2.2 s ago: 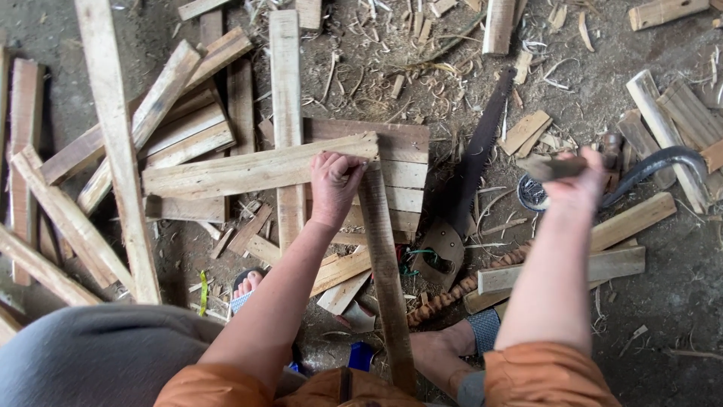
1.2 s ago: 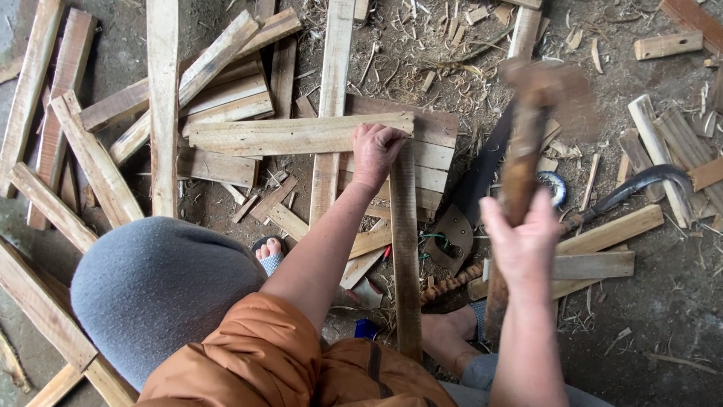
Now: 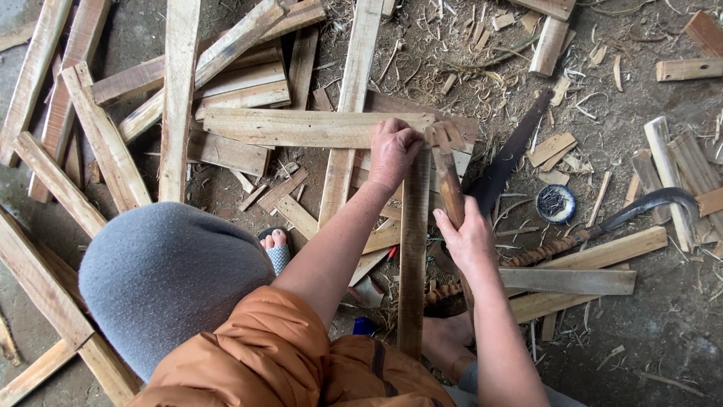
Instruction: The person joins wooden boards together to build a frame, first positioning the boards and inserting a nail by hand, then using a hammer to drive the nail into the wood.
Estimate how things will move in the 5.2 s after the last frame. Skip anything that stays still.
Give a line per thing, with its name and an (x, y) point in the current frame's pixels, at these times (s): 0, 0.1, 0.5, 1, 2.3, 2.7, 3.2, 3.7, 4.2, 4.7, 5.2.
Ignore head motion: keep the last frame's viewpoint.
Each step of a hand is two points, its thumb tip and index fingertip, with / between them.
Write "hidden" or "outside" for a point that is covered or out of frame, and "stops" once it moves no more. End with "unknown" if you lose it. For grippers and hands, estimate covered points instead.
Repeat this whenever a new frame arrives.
claw hammer with wooden handle: (452, 198) (455, 194) (453, 198) (468, 202) (474, 211) (481, 218) (481, 218) (481, 218) (477, 213) (473, 210) (478, 205)
left hand: (421, 145)/(420, 140) (422, 144)/(420, 140) (409, 155)/(418, 131) (409, 147)/(410, 108) (413, 150)/(423, 111) (413, 149)/(424, 111) (411, 143)/(424, 117) (409, 142)/(419, 112) (411, 145)/(414, 104) (412, 145)/(406, 118) (408, 143)/(406, 117)
right hand: (437, 211)/(453, 204) (441, 210)/(455, 205) (437, 213)/(455, 205) (451, 214)/(467, 209) (472, 230)/(491, 207) (385, 259)/(431, 221) (395, 262)/(430, 220) (395, 263)/(432, 220) (459, 224)/(482, 206) (466, 221)/(484, 208) (467, 215)/(475, 212)

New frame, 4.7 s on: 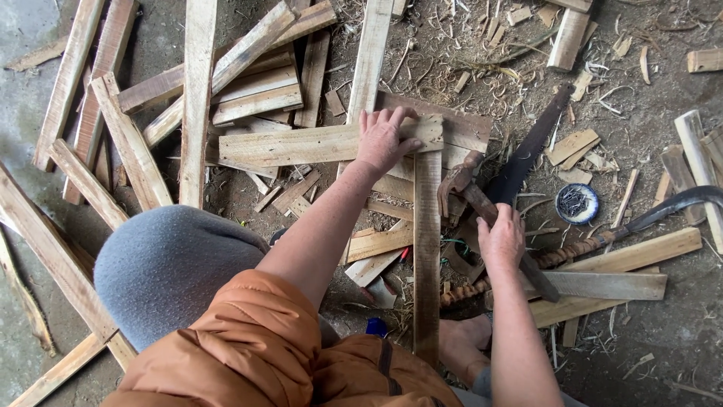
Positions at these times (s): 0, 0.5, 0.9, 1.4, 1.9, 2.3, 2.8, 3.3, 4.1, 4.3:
claw hammer with wooden handle: (486, 210) (490, 205) (475, 190) (476, 192) (474, 188) (466, 189) stops
right hand: (479, 222)/(497, 209) (477, 216)/(486, 212) (461, 195)/(468, 201) (457, 196)/(470, 196) (455, 192)/(472, 189) (447, 193)/(469, 184) (449, 192)/(468, 185) (449, 198)/(470, 189) stops

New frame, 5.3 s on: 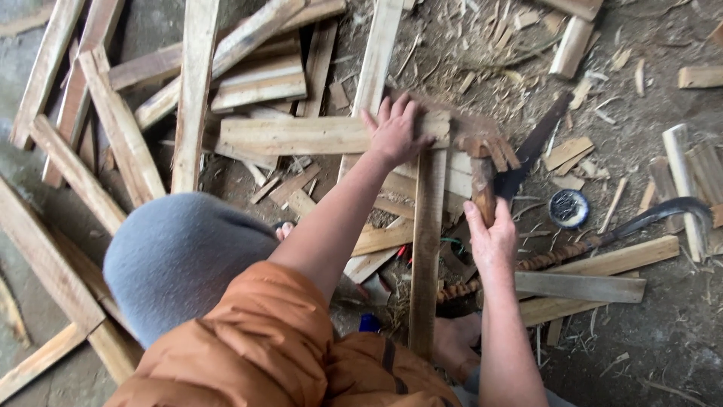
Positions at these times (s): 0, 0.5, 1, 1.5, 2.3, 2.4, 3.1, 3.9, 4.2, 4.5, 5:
claw hammer with wooden handle: (483, 194) (482, 195) (474, 190) (474, 186) (470, 187) (470, 189) (475, 187) (466, 197) (475, 188) (463, 196) (475, 201)
left hand: (433, 137)/(421, 111) (437, 144)/(425, 115) (439, 143)/(425, 114) (435, 143)/(423, 115) (426, 153)/(426, 109) (419, 155)/(425, 108) stops
right hand: (467, 206)/(479, 205) (466, 205)/(477, 204) (457, 192)/(472, 190) (456, 189)/(471, 186) (453, 193)/(471, 187) (453, 193)/(472, 187) (457, 193)/(473, 185) (450, 199)/(466, 197) (460, 196)/(470, 200) (445, 198)/(465, 198) (454, 205)/(470, 205)

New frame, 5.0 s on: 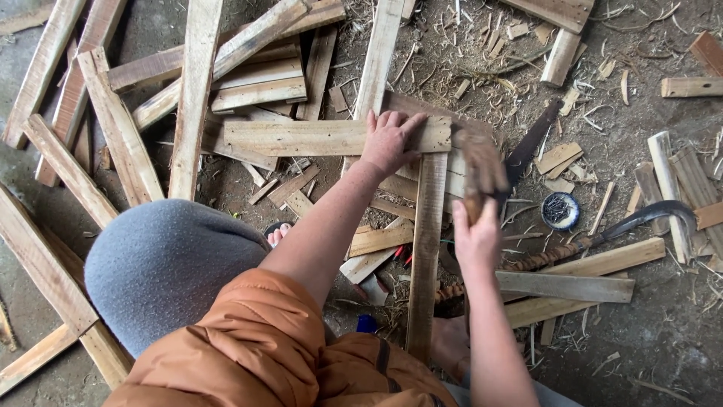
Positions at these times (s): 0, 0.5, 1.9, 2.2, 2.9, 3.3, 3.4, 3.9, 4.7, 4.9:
claw hammer with wooden handle: (476, 201) (476, 203) (460, 198) (466, 205) (462, 193) (470, 208) (464, 193) (472, 194) (471, 180) (490, 191)
right hand: (455, 204)/(470, 205) (458, 208)/(475, 206) (443, 200)/(450, 209) (446, 208)/(453, 217) (442, 193)/(448, 204) (449, 206)/(455, 218) (445, 192)/(451, 204) (451, 192)/(460, 202) (455, 175)/(458, 194) (474, 183)/(473, 199)

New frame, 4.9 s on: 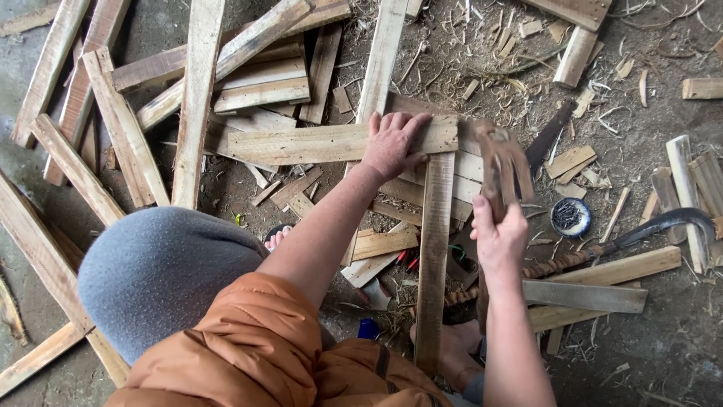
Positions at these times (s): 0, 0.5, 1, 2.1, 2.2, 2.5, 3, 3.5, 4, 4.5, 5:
claw hammer with wooden handle: (495, 201) (460, 214) (475, 220) (482, 190) (471, 186) (476, 198) (456, 222) (446, 220) (447, 221) (457, 218) (457, 190)
wide pale board with nail holes: (342, 142) (342, 142) (342, 143) (343, 145) (342, 144) (342, 146) (353, 132) (335, 145) stops
left hand: (426, 160)/(428, 113) (426, 159)/(427, 112) (425, 159)/(427, 112) (427, 156)/(426, 110) (427, 155)/(426, 108) (424, 159)/(427, 112) (420, 152)/(448, 104) (413, 165)/(430, 103) (413, 162)/(427, 104) (422, 141)/(428, 98) (422, 141)/(427, 98)
right hand: (478, 193)/(478, 209) (445, 216)/(467, 216) (454, 217)/(465, 230) (468, 186)/(467, 200) (456, 182)/(458, 200) (462, 195)/(462, 213) (430, 227)/(453, 229) (425, 226)/(454, 207) (429, 225)/(453, 207) (431, 226)/(451, 221) (441, 184)/(453, 196)

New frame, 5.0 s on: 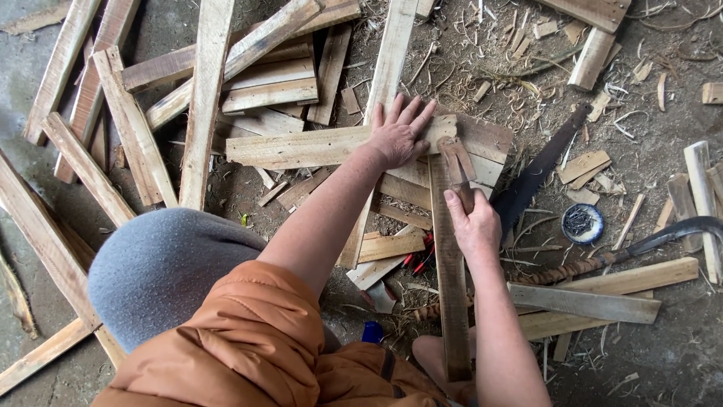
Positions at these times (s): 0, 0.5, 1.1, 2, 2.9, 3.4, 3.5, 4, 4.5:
claw hammer with wooden handle: (464, 197) (469, 193) (474, 193) (475, 195) (493, 205) (466, 223) (464, 226) (482, 217) (479, 220)
left hand: (429, 145)/(436, 101) (430, 145)/(435, 102) (429, 144)/(437, 102) (430, 145)/(438, 102) (429, 146)/(437, 102) (428, 150)/(433, 112) (422, 144)/(423, 111) (411, 141)/(414, 112) (411, 141)/(414, 114)
right hand: (448, 190)/(460, 202) (453, 189)/(460, 207) (462, 182)/(469, 201) (454, 191)/(471, 199) (470, 186)/(480, 192) (435, 213)/(459, 213) (436, 213)/(460, 215) (445, 202)/(472, 198) (439, 204)/(467, 201)

